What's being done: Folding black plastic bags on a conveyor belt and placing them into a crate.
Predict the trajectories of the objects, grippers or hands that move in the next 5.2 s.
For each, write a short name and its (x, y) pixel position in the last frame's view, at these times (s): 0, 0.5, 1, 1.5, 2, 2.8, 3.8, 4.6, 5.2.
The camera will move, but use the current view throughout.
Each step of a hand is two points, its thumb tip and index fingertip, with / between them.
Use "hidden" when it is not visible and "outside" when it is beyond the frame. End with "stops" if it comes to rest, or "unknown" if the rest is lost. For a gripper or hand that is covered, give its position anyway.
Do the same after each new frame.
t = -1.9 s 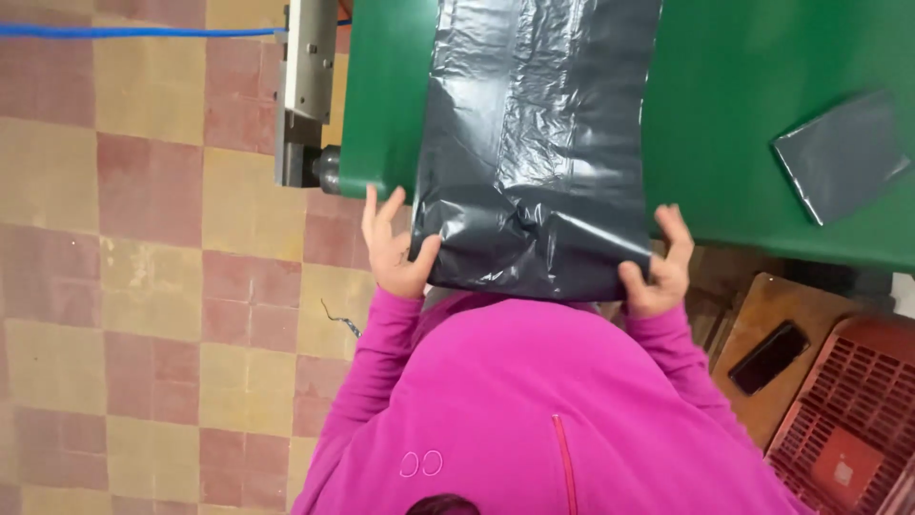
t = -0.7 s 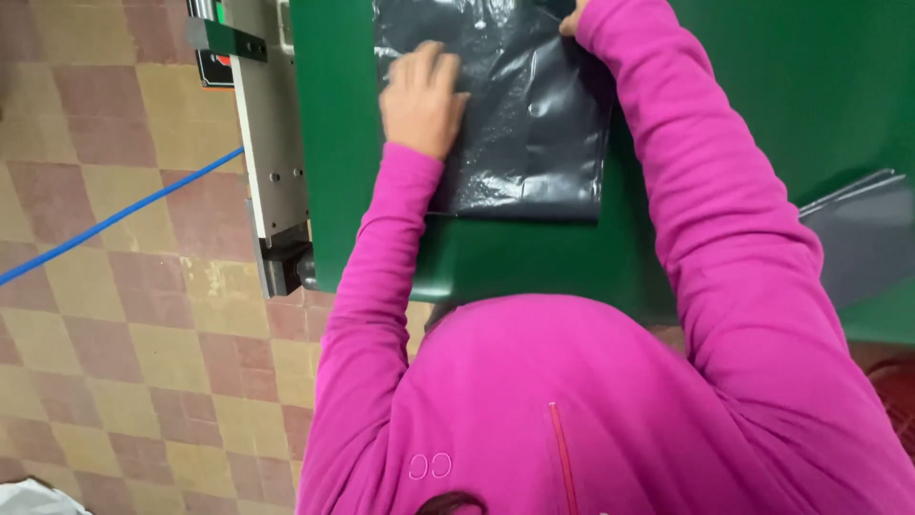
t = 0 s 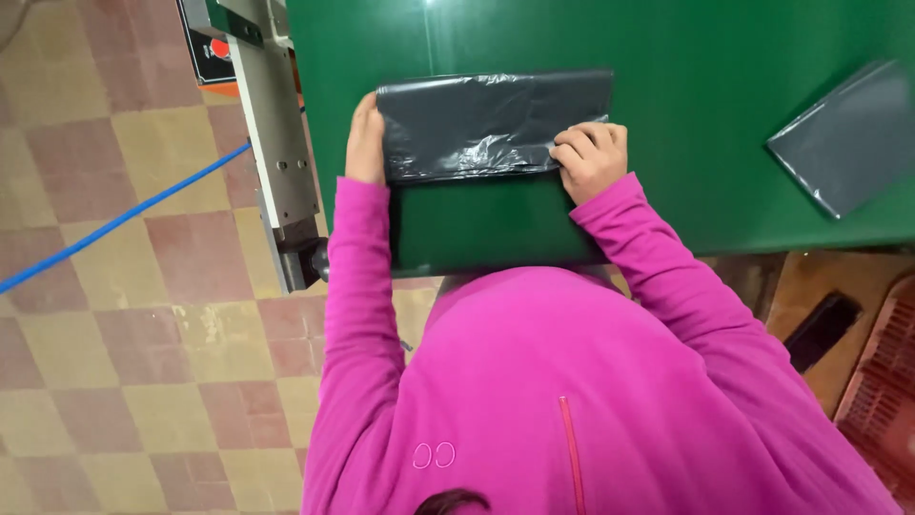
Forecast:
black plastic bag: (495, 126) (514, 116) (555, 109) (623, 130) (853, 62) outside outside stops
folded black plastic bag: (846, 140) (846, 140) (846, 140) (846, 140) (914, 46) outside outside hidden hidden
black plastic bag: hidden hidden hidden hidden hidden hidden outside (792, 109) (757, 31)
left hand: (367, 108)/(389, 89) (468, 198)/(464, 189) (519, 102)/(502, 101) (613, 114)/(600, 97) (874, 17)/(842, 3) outside (784, 308)/(815, 284) (700, 268)/(723, 260) outside
right hand: (562, 154)/(556, 151) (482, 206)/(467, 180) (580, 139)/(575, 139) (656, 140)/(680, 132) outside outside outside (782, 249)/(800, 228) (861, 24)/(891, 4)

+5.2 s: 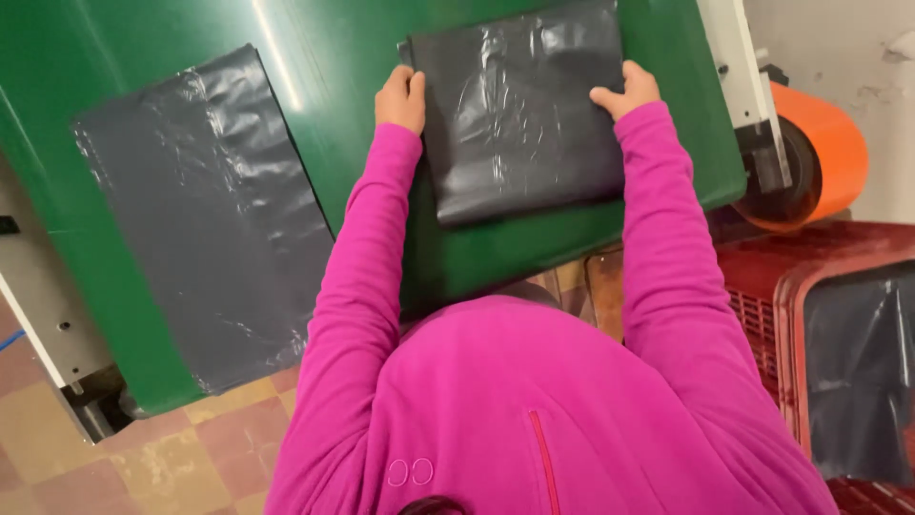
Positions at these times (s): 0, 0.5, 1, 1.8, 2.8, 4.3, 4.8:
black plastic bag: (522, 114) (524, 113) (515, 101) (549, 147) (486, 198) (501, 173) (501, 173)
black plastic bag: (204, 222) (204, 222) (204, 222) (204, 222) (204, 222) (309, 264) (259, 174)
left hand: (419, 75)/(413, 73) (422, 86)/(411, 86) (465, 82)/(490, 67) (521, 158)/(511, 108) (475, 259)/(472, 256) (286, 374)/(280, 373) (100, 232)/(129, 207)
right hand: (594, 94)/(608, 76) (578, 29)/outside unknown

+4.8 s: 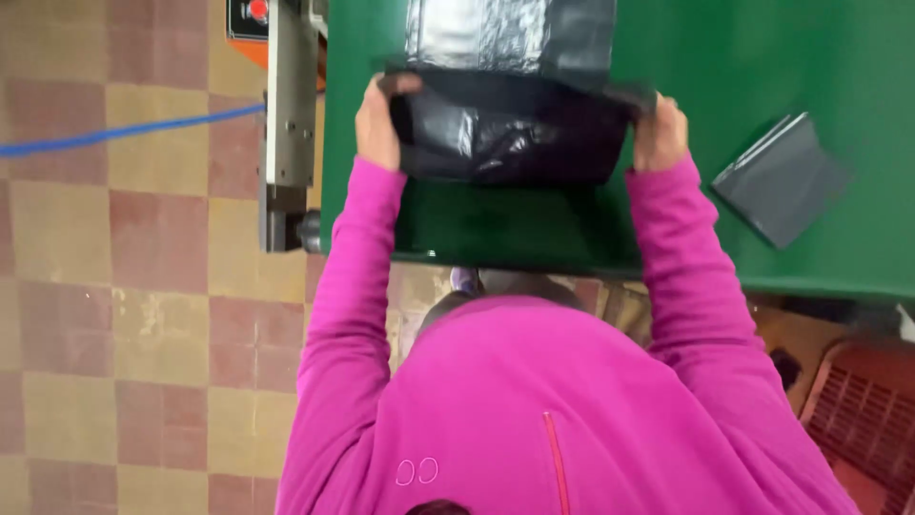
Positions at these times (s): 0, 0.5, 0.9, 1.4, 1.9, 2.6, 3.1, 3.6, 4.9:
black plastic bag: (781, 180) (781, 180) (781, 180) (781, 180) (781, 180) (781, 180) (781, 180) (781, 180) (821, 253)
black plastic bag: (510, 93) (489, 93) (490, 91) (502, 101) (499, 110) (506, 147) (511, 167) (537, 160) (758, 232)
left hand: (378, 89)/(405, 76) (433, 63)/(421, 37) (482, 69)/(483, 53) (382, 101)/(400, 87) (458, 200)/(464, 171) (454, 189)/(455, 172) (473, 219)/(470, 215) (511, 137)/(489, 128) (756, 246)/(779, 227)
right hand: (657, 99)/(611, 92) (567, 23)/outside (554, 25)/(562, 10) (555, 156)/(552, 150) (552, 38)/outside (552, 171)/(548, 166) (481, 237)/(471, 217) (549, 189)/(546, 182) (836, 276)/outside

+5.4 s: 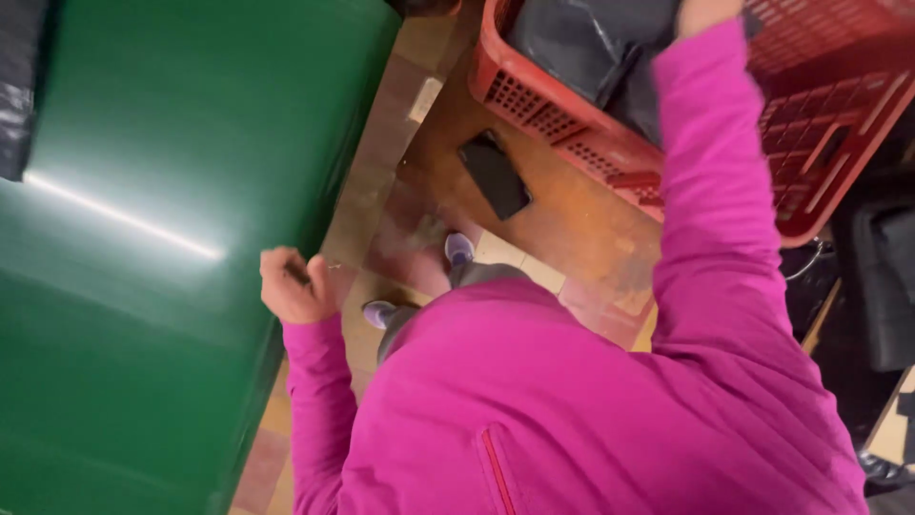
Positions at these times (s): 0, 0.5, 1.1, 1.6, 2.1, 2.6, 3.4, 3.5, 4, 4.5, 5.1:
black plastic bag: (506, 163) (691, 131) (691, 131) (691, 131) (691, 131) (691, 131) (691, 131) (691, 131) (691, 131) (691, 131) hidden
black plastic bag: (17, 79) (17, 79) (207, 297) (201, 281) (159, 307) (107, 336) (138, 339) (158, 333) (180, 346) (212, 319) (209, 361)
left hand: (321, 253)/(297, 255) (322, 270)/(281, 259) (302, 372)/(281, 356) (117, 322)/(121, 332) (107, 328)/(100, 334) (141, 328)/(150, 296) (207, 304)/(152, 304) (223, 287)/(174, 280) (253, 380)/(211, 368) (183, 341)/(221, 341) (234, 442)/(238, 446)

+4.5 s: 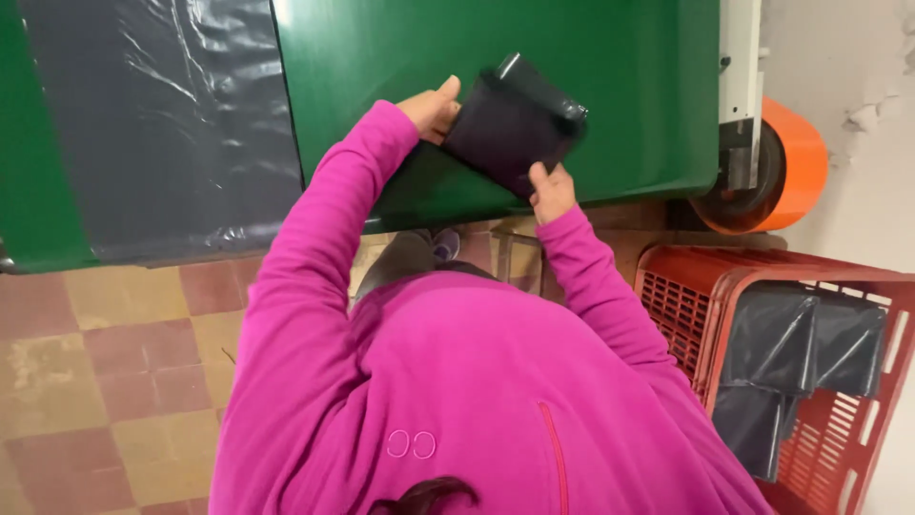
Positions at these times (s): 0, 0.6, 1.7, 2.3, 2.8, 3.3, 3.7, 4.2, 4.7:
black plastic bag: (515, 126) (503, 151) stops
black plastic bag: (164, 107) (164, 107) (219, 82) (242, 63) (226, 54) (202, 96) (236, 112) (305, 110) (338, 129)
left hand: (465, 97)/(471, 133) (403, 207)/(388, 207) (63, 161)/(93, 161) (118, 20)/outside (123, 6)/(191, 16) (94, 124)/(36, 80) (175, 186)/(169, 181) (230, 80)/(234, 93) (288, 94)/(271, 78)
right hand: (529, 175)/(527, 166) (524, 235)/(516, 238) (344, 145)/(328, 126) outside outside (267, 129)/(251, 124) (206, 184)/(179, 156) (318, 148)/(312, 131) (364, 163)/(377, 153)

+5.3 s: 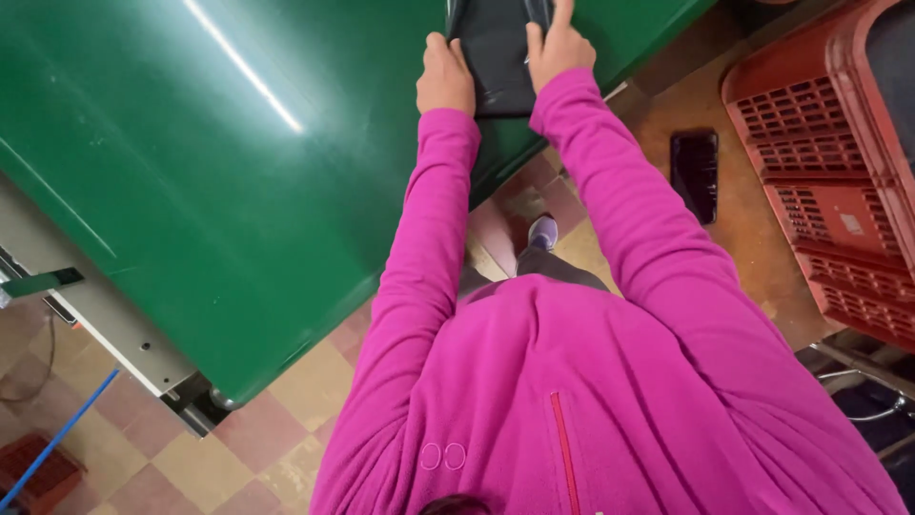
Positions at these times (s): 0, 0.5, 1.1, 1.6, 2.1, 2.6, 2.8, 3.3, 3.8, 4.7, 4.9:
black plastic bag: (497, 31) (508, 76) (855, 187) hidden hidden hidden hidden hidden hidden hidden hidden
black plastic bag: (497, 54) (502, 82) (853, 186) (900, 269) stops
black plastic bag: hidden hidden hidden (201, 2) (201, 2) (333, 169) (357, 118) (383, 65) (364, 72) (364, 83) (371, 78)
left hand: (457, 38)/(443, 45) (479, 71)/(461, 62) (694, 218)/(696, 198) (454, 240)/(427, 216) (419, 268)/(392, 228) (409, 268)/(415, 249) (319, 145)/(320, 141) (288, 70)/(280, 71) (308, 76)/(275, 60) (329, 128)/(299, 113) (405, 99)/(364, 56)
right hand: (531, 22)/outside (530, 74)/(568, 3) outside outside (495, 242)/(490, 228) (607, 170)/(592, 150) (542, 87)/(549, 46) outside outside (441, 95)/(428, 92) (422, 106)/(414, 88)

